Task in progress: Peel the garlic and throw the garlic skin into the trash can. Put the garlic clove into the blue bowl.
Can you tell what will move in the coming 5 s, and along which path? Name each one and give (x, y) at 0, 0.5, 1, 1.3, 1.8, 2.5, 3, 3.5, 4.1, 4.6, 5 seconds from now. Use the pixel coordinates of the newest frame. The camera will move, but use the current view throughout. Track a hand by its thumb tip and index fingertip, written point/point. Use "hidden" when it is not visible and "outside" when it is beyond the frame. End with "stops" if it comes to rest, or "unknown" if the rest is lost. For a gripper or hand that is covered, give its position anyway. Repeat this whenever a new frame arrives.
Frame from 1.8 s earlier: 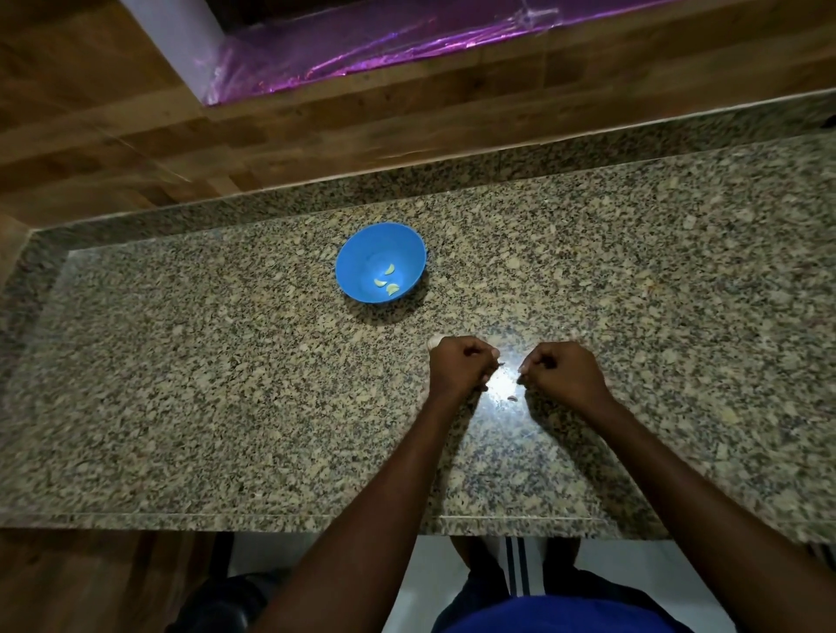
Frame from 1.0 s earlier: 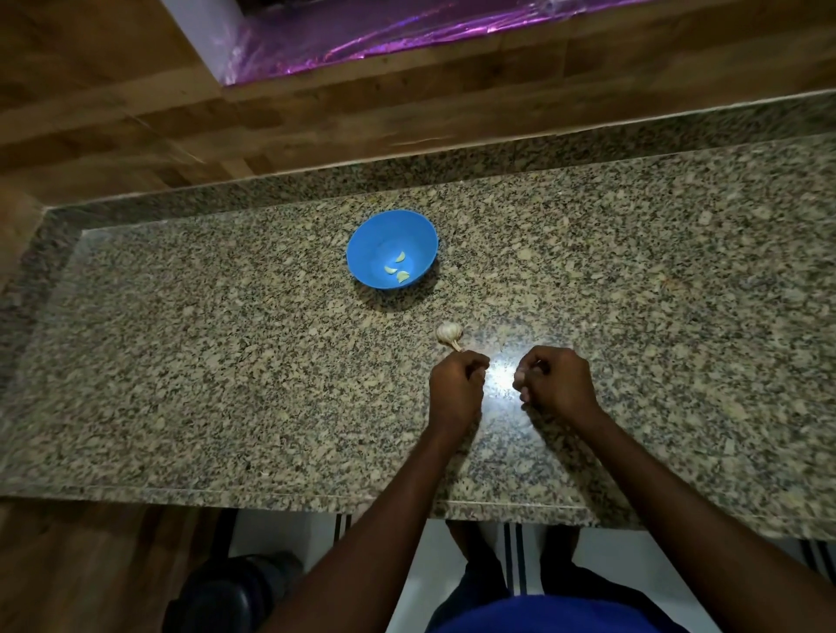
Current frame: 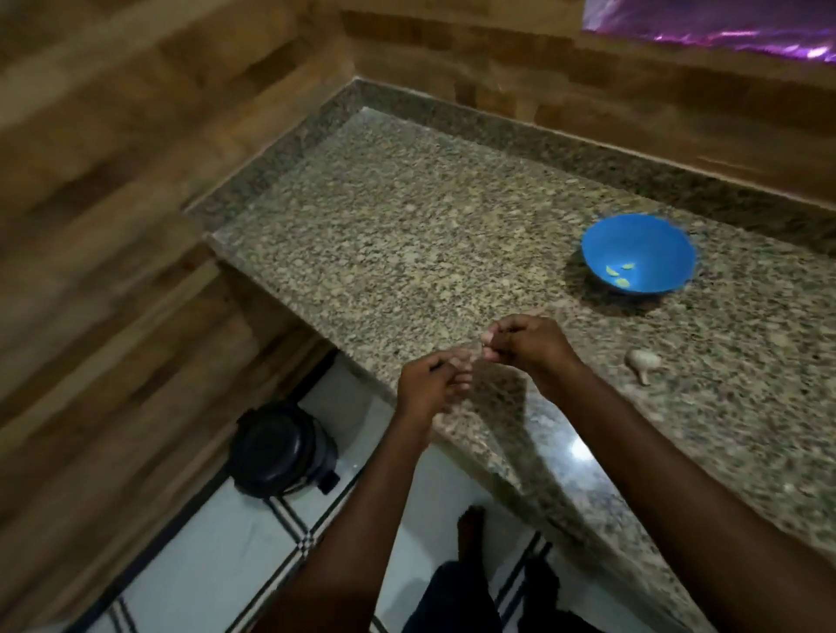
garlic skin scraps: (489, 346) (255, 416) (130, 471) (177, 457) hidden hidden hidden hidden hidden hidden hidden
left hand: (457, 363)/(466, 361) (232, 425)/(242, 417) (94, 491)/(103, 484) (138, 484)/(148, 480) (174, 488)/(184, 484) (193, 479)/(203, 474) (212, 411)/(222, 407) (444, 386)/(459, 388) (654, 446)/(666, 424) (603, 389)/(619, 384) (584, 343)/(599, 337)
right hand: (484, 343)/(488, 342) (251, 413)/(251, 414) (132, 468)/(123, 471) (178, 453)/(178, 456) (212, 457)/(209, 452) (239, 442)/(254, 435) (243, 407)/(234, 411) (505, 398)/(487, 398) (738, 452)/(734, 448) (690, 401)/(680, 396) (663, 259)/(659, 259)

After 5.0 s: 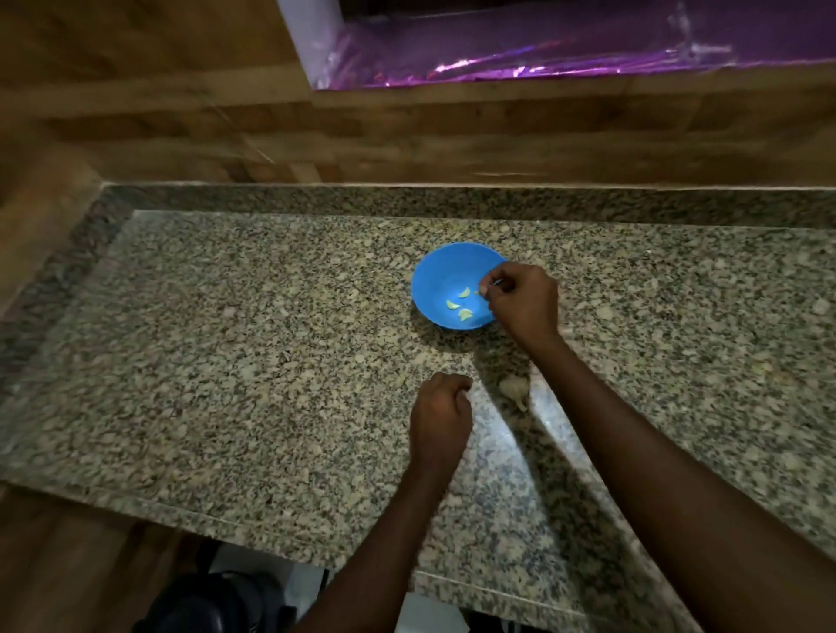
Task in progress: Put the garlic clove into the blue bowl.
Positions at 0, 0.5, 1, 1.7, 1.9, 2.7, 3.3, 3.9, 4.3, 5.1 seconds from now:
garlic bulb: (515, 388) (522, 393) (524, 393) (540, 395) (542, 390) (537, 387) (487, 390) (466, 405) stops
garlic clove: hidden hidden hidden hidden hidden (560, 394) (572, 448) (564, 449) (575, 438) (567, 445)
left hand: (456, 397)/(467, 382) (522, 392)/(529, 377) (510, 390)/(519, 386) (535, 403)/(537, 379) (539, 399)/(541, 375) (533, 400)/(535, 379) (517, 425)/(520, 402) (529, 464)/(535, 428) (526, 468)/(534, 435) (561, 435)/(564, 434)
right hand: (486, 290)/(483, 292) (534, 376)/(529, 376) (532, 403)/(530, 386) (551, 407)/(542, 400) (550, 397)/(545, 397) (566, 411)/(561, 400) (584, 443)/(583, 448) (570, 437)/(590, 432) (576, 440)/(583, 444) (578, 443)/(578, 447)

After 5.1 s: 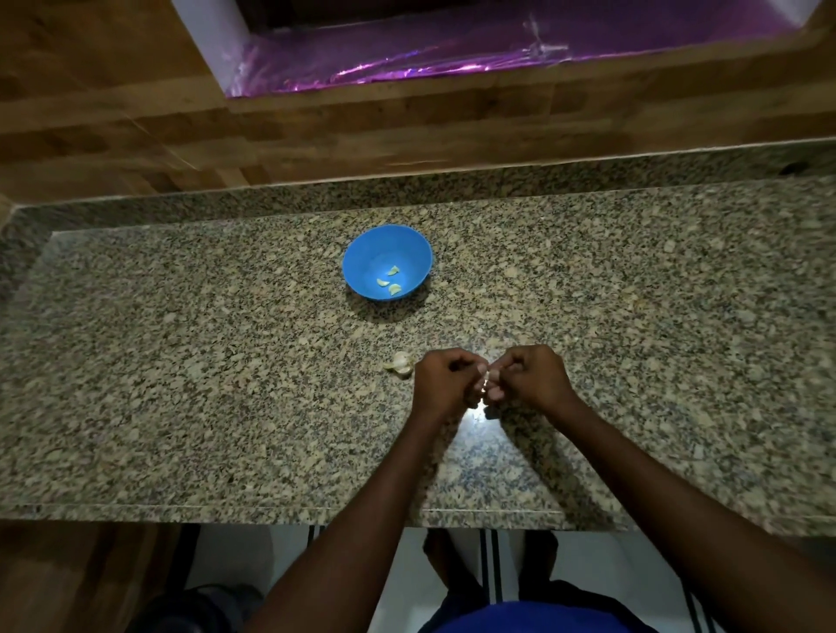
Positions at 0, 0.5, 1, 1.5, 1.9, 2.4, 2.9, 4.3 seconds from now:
garlic clove: (486, 378) (501, 348) (506, 350) (503, 346) (493, 350) (495, 357) (503, 370) (495, 361)
left hand: (480, 370)/(482, 369) (497, 347)/(496, 347) (498, 343)/(498, 343) (495, 349)/(496, 339) (489, 358)/(490, 356) (488, 362)/(490, 363) (495, 371)/(493, 371) (483, 362)/(490, 354)
right hand: (496, 377)/(496, 379) (510, 348)/(515, 350) (510, 351)/(512, 355) (504, 357)/(508, 354) (495, 358)/(506, 354) (497, 360)/(500, 360) (506, 364)/(502, 372) (504, 364)/(503, 379)

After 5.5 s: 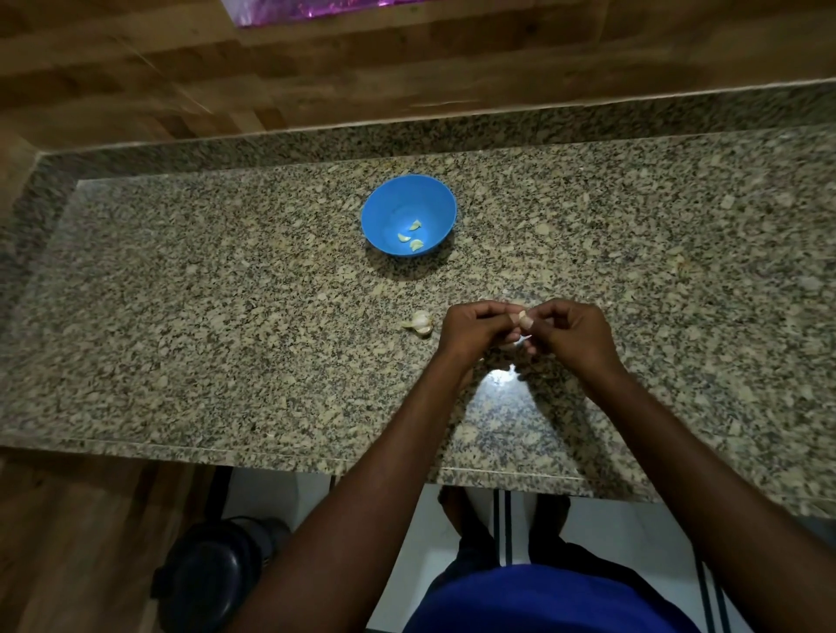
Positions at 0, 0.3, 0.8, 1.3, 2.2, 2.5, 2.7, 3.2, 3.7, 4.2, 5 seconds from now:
left hand: (519, 324)/(520, 317) (515, 324)/(522, 316) (517, 327)/(523, 319) (502, 331)/(509, 325) (519, 332)/(516, 327) (516, 327)/(516, 327) (511, 327)/(513, 323) (511, 326)/(513, 318) (520, 331)/(515, 324) (517, 325)/(519, 317) (515, 319)/(514, 313)
right hand: (522, 320)/(528, 324) (523, 317)/(524, 323) (524, 321)/(524, 326) (532, 330)/(526, 333) (522, 340)/(522, 330) (516, 339)/(524, 336) (518, 330)/(524, 334) (528, 321)/(527, 326) stops

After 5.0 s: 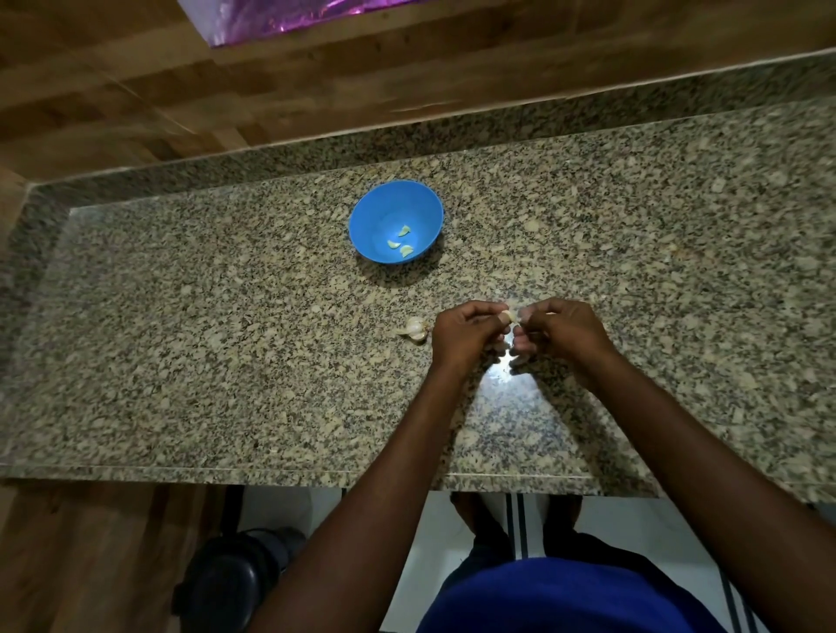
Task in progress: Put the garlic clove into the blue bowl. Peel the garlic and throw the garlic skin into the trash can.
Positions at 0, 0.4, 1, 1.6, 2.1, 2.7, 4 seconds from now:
garlic skin scraps: hidden hidden (517, 357) (517, 357) (494, 373) (464, 394) outside
left hand: (507, 321)/(506, 314) (509, 324)/(510, 318) (514, 325)/(515, 318) (492, 310)/(506, 297) (507, 354)/(509, 361) (437, 407)/(440, 403) outside
right hand: (524, 320)/(521, 321) (517, 329)/(517, 334) (533, 335)/(530, 337) (545, 339)/(540, 341) (548, 360)/(538, 360) (463, 398)/(465, 399) outside

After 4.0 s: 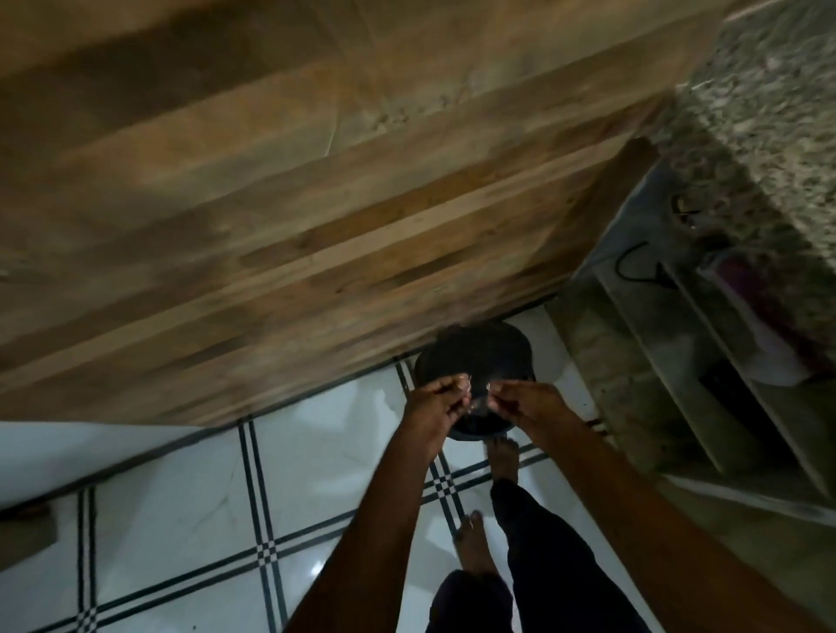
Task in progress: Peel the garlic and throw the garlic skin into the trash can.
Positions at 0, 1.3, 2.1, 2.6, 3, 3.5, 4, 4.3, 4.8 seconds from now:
left hand: (466, 390)/(468, 383) (505, 372)/(512, 368) unknown
right hand: (492, 390)/(490, 391) (532, 382)/(525, 380) unknown

